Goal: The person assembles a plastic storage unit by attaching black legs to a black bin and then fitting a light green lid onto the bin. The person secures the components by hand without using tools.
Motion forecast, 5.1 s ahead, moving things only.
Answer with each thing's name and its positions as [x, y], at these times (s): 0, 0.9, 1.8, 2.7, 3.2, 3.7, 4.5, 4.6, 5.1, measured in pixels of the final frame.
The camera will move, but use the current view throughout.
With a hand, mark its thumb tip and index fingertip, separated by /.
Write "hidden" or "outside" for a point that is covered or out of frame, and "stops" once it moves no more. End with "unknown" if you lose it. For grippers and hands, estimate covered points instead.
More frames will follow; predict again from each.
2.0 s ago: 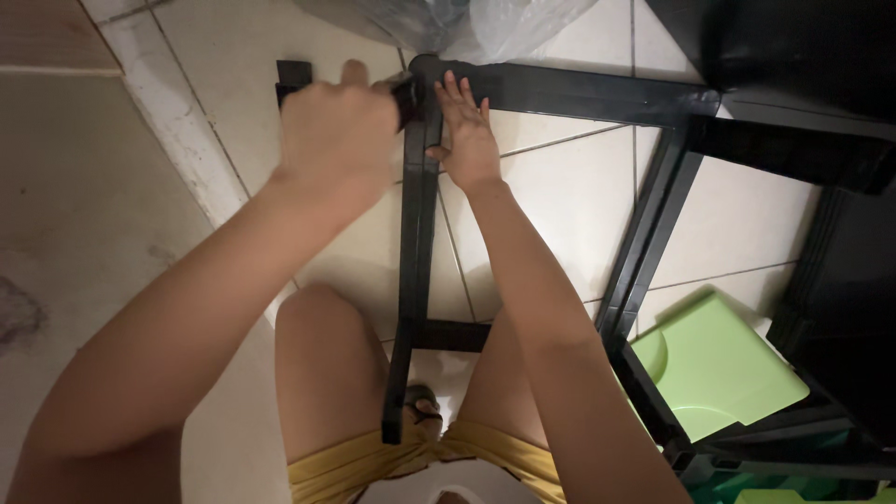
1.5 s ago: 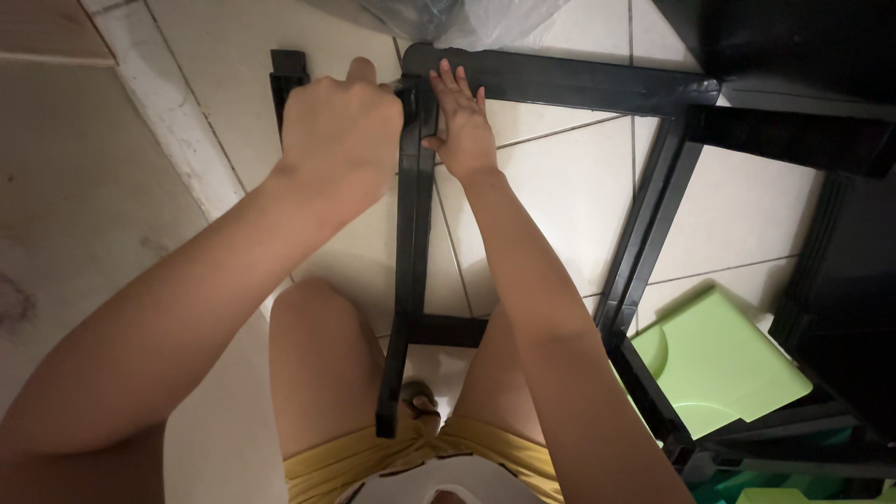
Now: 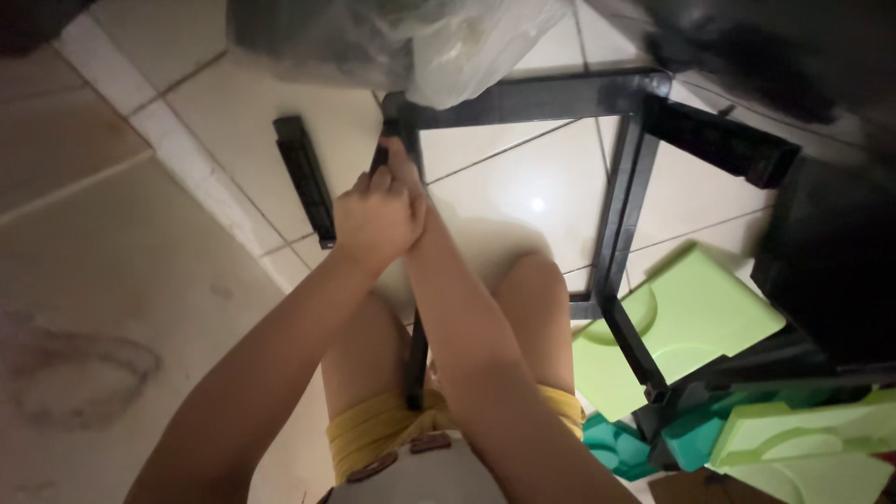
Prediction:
black rectangular plastic frame: [511, 203] [503, 187] [521, 215] [512, 224] [515, 217] [486, 210] [507, 213] [513, 217] [515, 216]
black plastic leg: [381, 161] [374, 166] [400, 173] [372, 179] [375, 140] [350, 139] [360, 165] [359, 164] [349, 150]
left hand: [419, 197]/[399, 196] [420, 202]/[395, 192] [419, 195]/[406, 168] [386, 187]/[367, 192] [392, 142]/[373, 138] [385, 139]/[369, 147] [386, 184]/[366, 159] [384, 174]/[372, 170] [337, 177]/[323, 146]
right hand: [388, 152]/[373, 147] [389, 170]/[380, 147] [373, 166]/[376, 154] [399, 159]/[376, 162] [397, 195]/[412, 179] [407, 110]/[375, 94] [380, 153]/[367, 152] [387, 152]/[368, 154] [405, 191]/[419, 184]

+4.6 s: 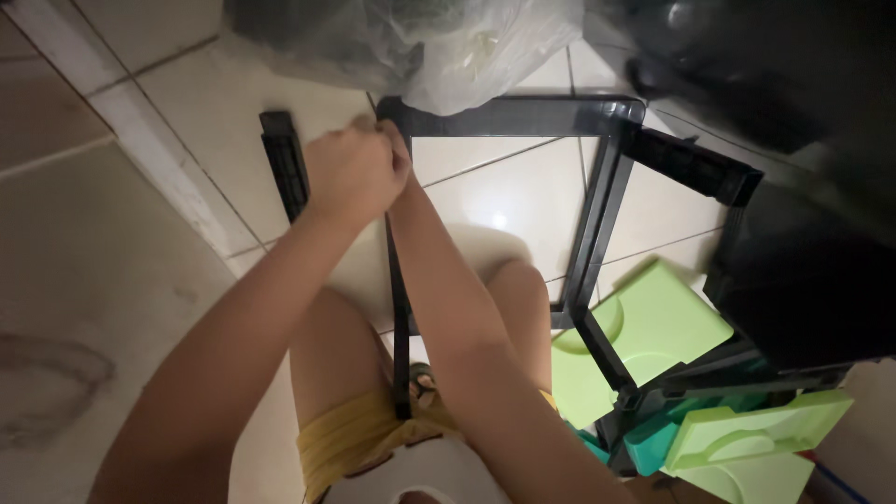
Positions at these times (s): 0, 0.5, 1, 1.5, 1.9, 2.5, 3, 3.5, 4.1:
black rectangular plastic frame: [501, 210] [499, 209] [493, 205] [501, 207] [508, 206] [497, 218] [467, 242] [474, 212] [468, 189]
black plastic leg: [374, 140] [365, 123] [360, 133] [376, 126] [394, 110] [411, 122] [422, 137] [407, 124] [387, 97]
left hand: [397, 154]/[383, 147] [345, 151]/[333, 114] [332, 172]/[338, 134] [348, 150]/[350, 136] [407, 145]/[401, 126] [403, 160]/[420, 145] [374, 108]/[366, 98] [434, 174]/[386, 142] [431, 155]/[385, 132]
right hand: [379, 128]/[357, 127] [390, 172]/[404, 166] [384, 161]/[399, 158] [391, 161]/[407, 158] [399, 136]/[418, 128] [395, 161]/[397, 119] [407, 177]/[398, 113] [430, 144]/[422, 105] [417, 120]/[414, 105]

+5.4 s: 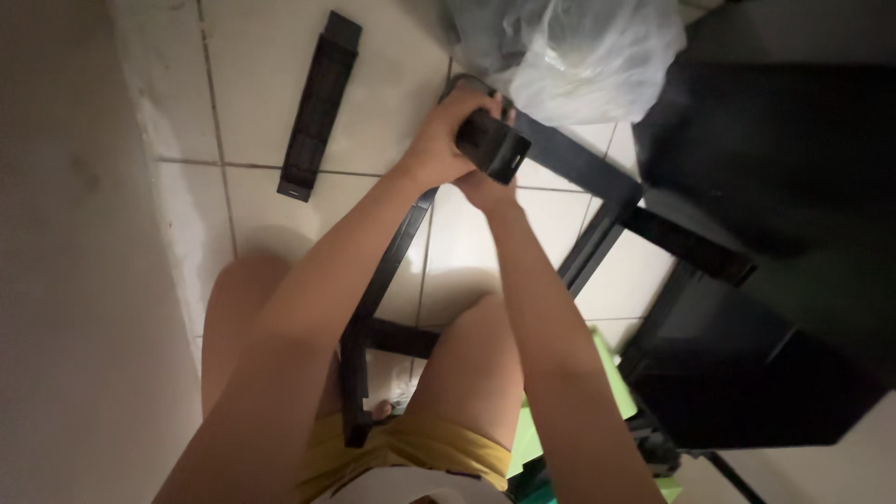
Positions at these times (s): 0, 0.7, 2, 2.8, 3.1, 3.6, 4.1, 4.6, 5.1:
black rectangular plastic frame: [483, 235] [490, 236] [490, 244] [499, 255] [490, 256] [479, 270] [505, 285] stops
black plastic leg: [486, 140] [447, 115] [449, 84] [452, 80] [444, 95] [448, 105] [456, 92] stops
left hand: [494, 150]/[488, 114] [485, 145]/[490, 115] [513, 105]/[492, 108] [522, 124]/[501, 110] [510, 171]/[502, 149] [505, 199]/[502, 181] [365, 406]/[379, 332] [359, 384]/[386, 347] [405, 394]/[430, 348]
right hand: [446, 167]/[473, 117] [434, 172]/[466, 108] [440, 172]/[481, 103] [541, 195]/[579, 170] [697, 322]/[720, 312] [679, 324]/[695, 327] [613, 431]/[635, 423] [496, 458]/[513, 466] [532, 487]/outside

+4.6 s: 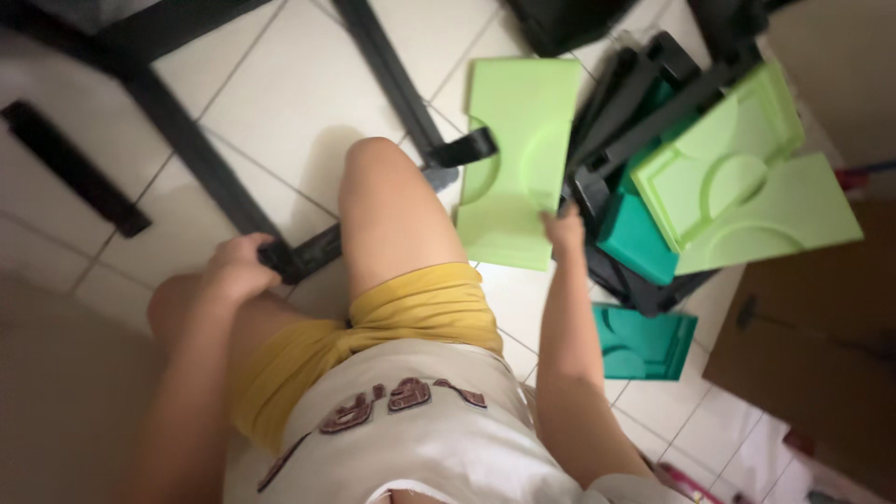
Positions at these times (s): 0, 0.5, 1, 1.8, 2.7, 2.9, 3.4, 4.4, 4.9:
black rectangular plastic frame: [273, 112] [273, 112] [273, 112] [273, 112] [273, 112] [273, 112] [273, 112] [317, 140] [328, 122]
black plastic bin: outside outside outside outside outside outside outside [185, 27] [237, 12]
left hand: [275, 283]/[270, 243] [319, 250]/[294, 204] [345, 181]/[329, 146] [186, 64]/[141, 13] [261, 143]/[233, 114] [218, 38]/[190, 28] outside outside outside
right hand: [538, 211]/[567, 198] [586, 186]/[617, 179] [654, 214]/[681, 211] [328, 13]/outside outside outside outside [436, 106]/[443, 109] [463, 96]/[463, 99]

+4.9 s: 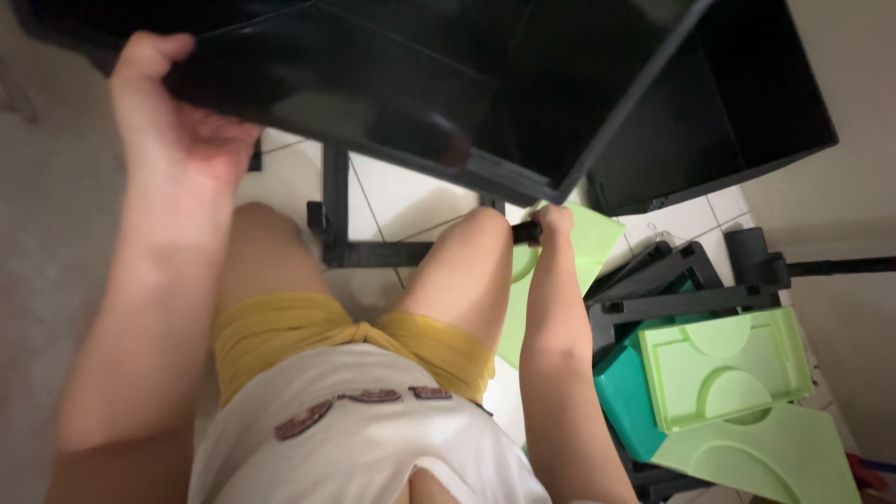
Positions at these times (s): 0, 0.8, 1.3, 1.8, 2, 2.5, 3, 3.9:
black rectangular plastic frame: [417, 175] [417, 265] [440, 250] [433, 214] hidden hidden hidden hidden
black plastic bin: [392, 70] [388, 137] [393, 115] [428, 91] [422, 108] [402, 120] [449, 102] [443, 111]
left hand: [180, 41]/[208, 17] [319, 212]/[322, 192] [320, 183]/[331, 173] [366, 183]/[366, 183] [368, 221]/[370, 215] [330, 226]/[285, 265] [342, 190]/[304, 180] [332, 95]/[325, 63]
right hand: [536, 213]/[535, 215] [551, 151]/[544, 158] [560, 139]/[546, 154] [546, 147]/[533, 162] [542, 156]/[530, 170] [517, 158]/[525, 170] [533, 173]/[541, 174] [518, 160]/[538, 145]

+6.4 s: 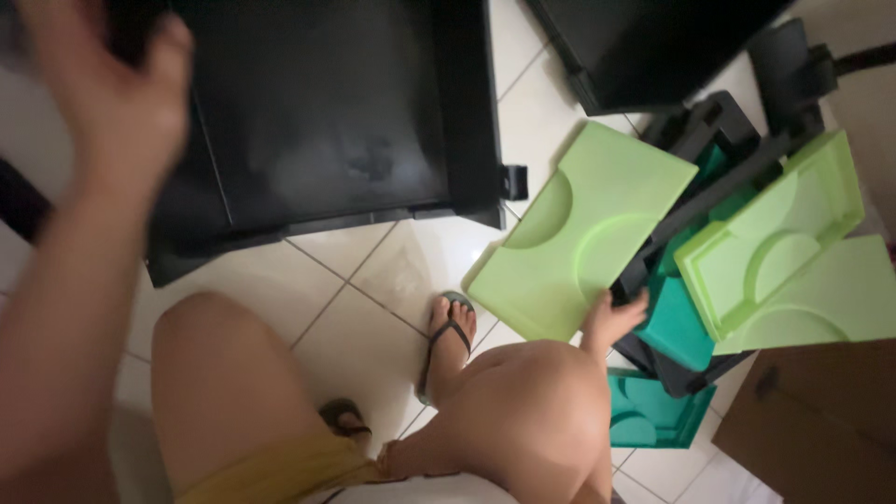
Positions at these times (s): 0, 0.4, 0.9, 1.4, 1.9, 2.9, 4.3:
light green plastic lid: [581, 231] [577, 245] [776, 311] [636, 386] [537, 353] outside [323, 279]
left hand: [170, 39]/outside [334, 281]/[321, 252] [382, 342]/[380, 318] [483, 284]/[438, 184] [388, 334]/[381, 310] [420, 494]/[438, 469] [364, 309]/[377, 289]
right hand: [607, 292]/[648, 289] [578, 279]/[588, 275] [693, 325]/[729, 317] [656, 345]/[694, 335] [566, 305]/[570, 271] [559, 307]/[540, 269] [487, 238]/[470, 235]

